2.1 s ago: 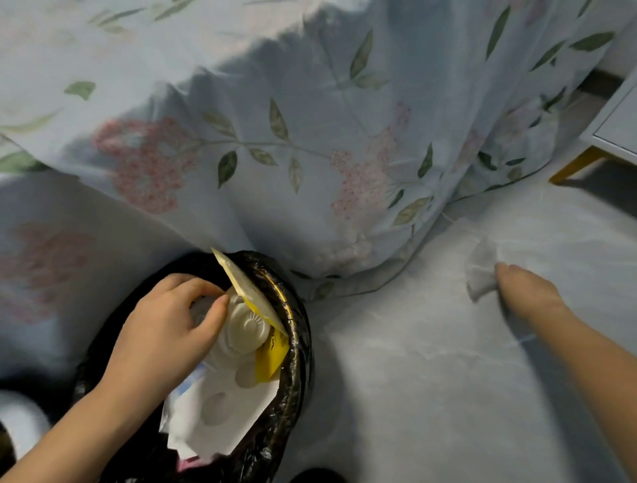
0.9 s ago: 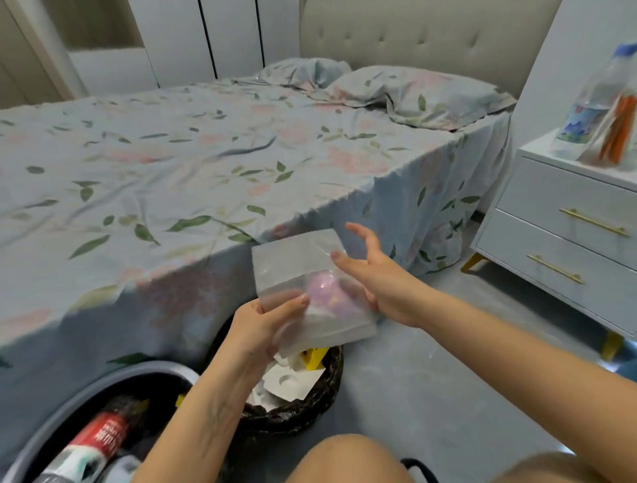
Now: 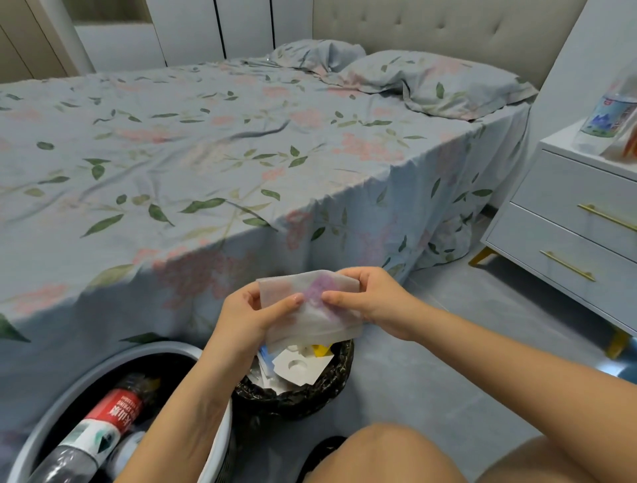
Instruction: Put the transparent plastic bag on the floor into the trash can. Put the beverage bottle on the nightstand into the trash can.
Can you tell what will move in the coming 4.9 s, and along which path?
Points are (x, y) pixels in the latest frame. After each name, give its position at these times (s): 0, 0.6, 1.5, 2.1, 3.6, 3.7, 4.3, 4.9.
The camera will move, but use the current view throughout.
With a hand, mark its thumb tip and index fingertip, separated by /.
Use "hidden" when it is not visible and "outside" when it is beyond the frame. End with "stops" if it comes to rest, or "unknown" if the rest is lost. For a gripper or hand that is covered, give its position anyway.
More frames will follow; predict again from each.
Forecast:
translucent plastic bag with pink patch: (310, 307) (302, 332) hidden hidden hidden hidden hidden hidden
yellow-capped bottle with red label: hidden hidden outside outside outside outside outside (287, 6)
pale blue Bonjour water bottle: hidden hidden outside outside outside outside outside (366, 4)
left hand: (303, 297)/(297, 286) (304, 326)/(287, 331) (433, 235)/(429, 233) outside outside outside outside (331, 28)/(292, 39)
right hand: (321, 298)/(316, 287) (348, 309)/(358, 315) (484, 249)/(490, 246) outside outside outside outside (344, 6)/(360, 15)

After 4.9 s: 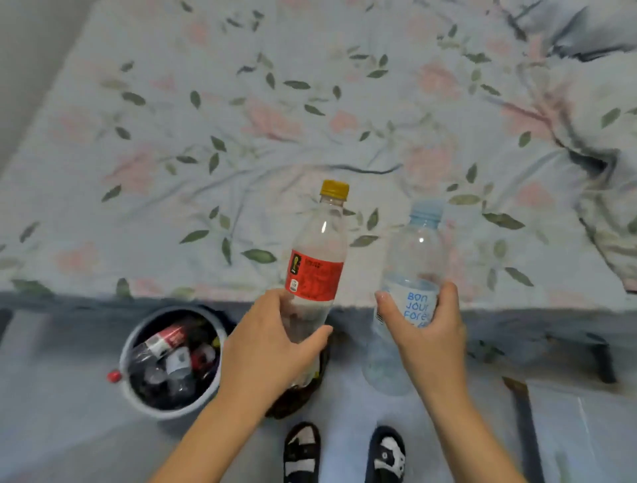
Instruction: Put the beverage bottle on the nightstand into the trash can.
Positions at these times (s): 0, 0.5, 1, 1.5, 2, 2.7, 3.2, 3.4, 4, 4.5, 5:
yellow-capped bottle with red label: (315, 277) (85, 394) (123, 382) (151, 358) (159, 353) stops
pale blue Bonjour water bottle: (407, 299) (199, 333) (188, 353) stops
blue-capped bottle with colorful label: outside outside outside outside outside outside outside outside outside (389, 365) (109, 385)
white-capped clear bottle: outside outside outside outside outside outside outside outside outside (619, 389) (212, 359)
left hand: (333, 326)/(301, 308) (139, 401)/(125, 403) (164, 383)/(140, 385) (177, 375)/(148, 377) (173, 383)/(166, 390) (434, 365)/(431, 350) outside outside outside (397, 386)/(390, 367) (84, 396)/(71, 390)
right hand: (375, 296)/(410, 283) (171, 341)/(204, 316) (174, 367)/(193, 348) (175, 371)/(201, 349) (186, 371)/(189, 372) (485, 371)/(495, 363) outside outside outside outside (218, 351)/(226, 339)

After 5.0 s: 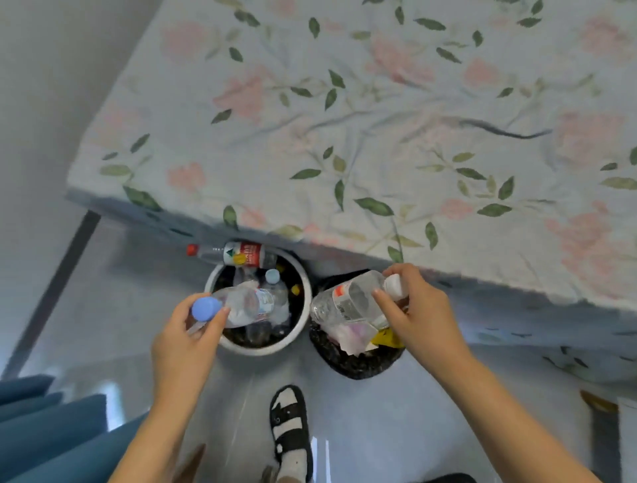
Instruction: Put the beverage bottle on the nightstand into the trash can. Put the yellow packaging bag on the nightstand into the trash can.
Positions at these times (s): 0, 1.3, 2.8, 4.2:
blue-capped bottle with colorful label: (237, 305) (243, 291) (225, 289) (225, 289)
white-capped clear bottle: (353, 299) (274, 303) (276, 314) hidden
left hand: (229, 308)/(221, 298) (243, 292)/(230, 275) (242, 328)/(243, 321) outside
right hand: (374, 290)/(383, 279) (270, 294)/(294, 280) (251, 318)/(259, 325) outside

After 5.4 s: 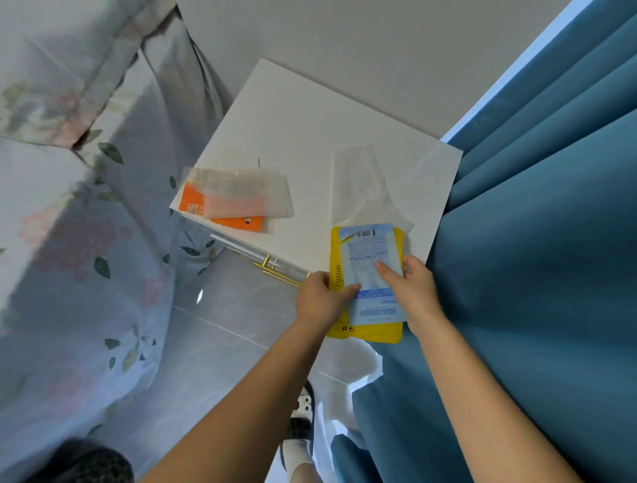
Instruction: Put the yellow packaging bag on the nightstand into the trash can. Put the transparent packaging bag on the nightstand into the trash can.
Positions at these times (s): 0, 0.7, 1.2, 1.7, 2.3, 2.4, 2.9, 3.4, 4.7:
yellow and blue packaging bags: (367, 281) outside outside outside outside outside outside stops
clear plastic packaging bag: (362, 187) (362, 187) (362, 187) (362, 187) (362, 187) (362, 187) (362, 187) (362, 187) (298, 234)
left hand: (358, 283)/(341, 282) (62, 460)/(103, 449) outside outside outside outside outside (197, 264)/(179, 238) (303, 245)/(277, 209)
right hand: (375, 262)/(381, 261) (146, 418)/(96, 437) outside outside outside outside (88, 395)/(98, 388) (322, 184)/(322, 169) (294, 225)/(294, 219)

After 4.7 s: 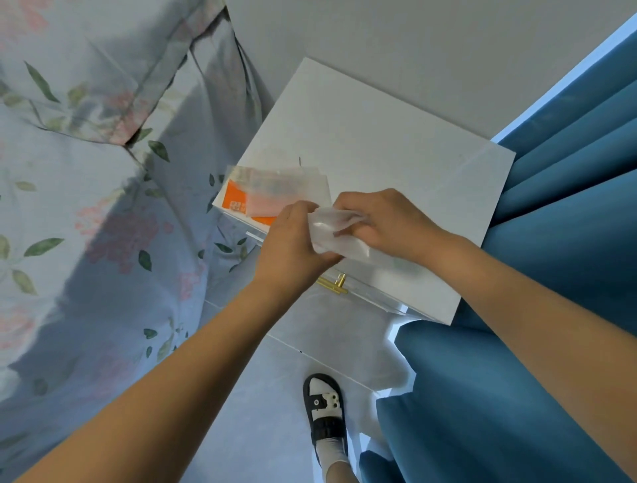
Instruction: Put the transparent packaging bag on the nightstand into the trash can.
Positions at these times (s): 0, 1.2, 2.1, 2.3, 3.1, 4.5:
clear plastic packaging bag: (340, 235) (202, 311) (190, 329) (120, 351) outside hidden
orange and clear wrapper: (269, 193) (254, 194) (257, 160) (173, 181) outside outside
left hand: (348, 246)/(321, 209) (186, 298)/(191, 302) (165, 323)/(171, 322) (99, 356)/(106, 355) outside outside
right hand: (340, 226)/(339, 219) (238, 223)/(262, 182) (266, 169)/(276, 174) (186, 197)/(202, 208) outside outside

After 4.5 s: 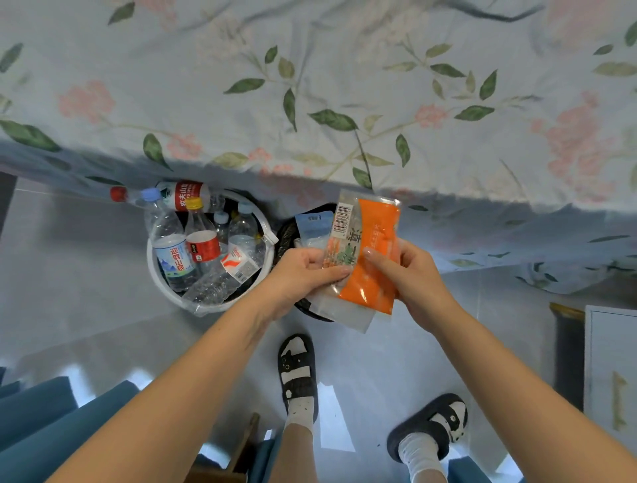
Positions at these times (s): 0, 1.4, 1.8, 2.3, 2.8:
orange and clear wrapper: (360, 254) (351, 292) (357, 276) hidden hidden
left hand: (348, 272)/(351, 267) (344, 282)/(355, 267) (307, 271)/(313, 264) (302, 273)/(310, 273) (331, 285)/(332, 289)
right hand: (364, 250)/(362, 244) (360, 275)/(352, 276) (363, 270)/(357, 263) (338, 287)/(334, 288) (352, 282)/(345, 274)

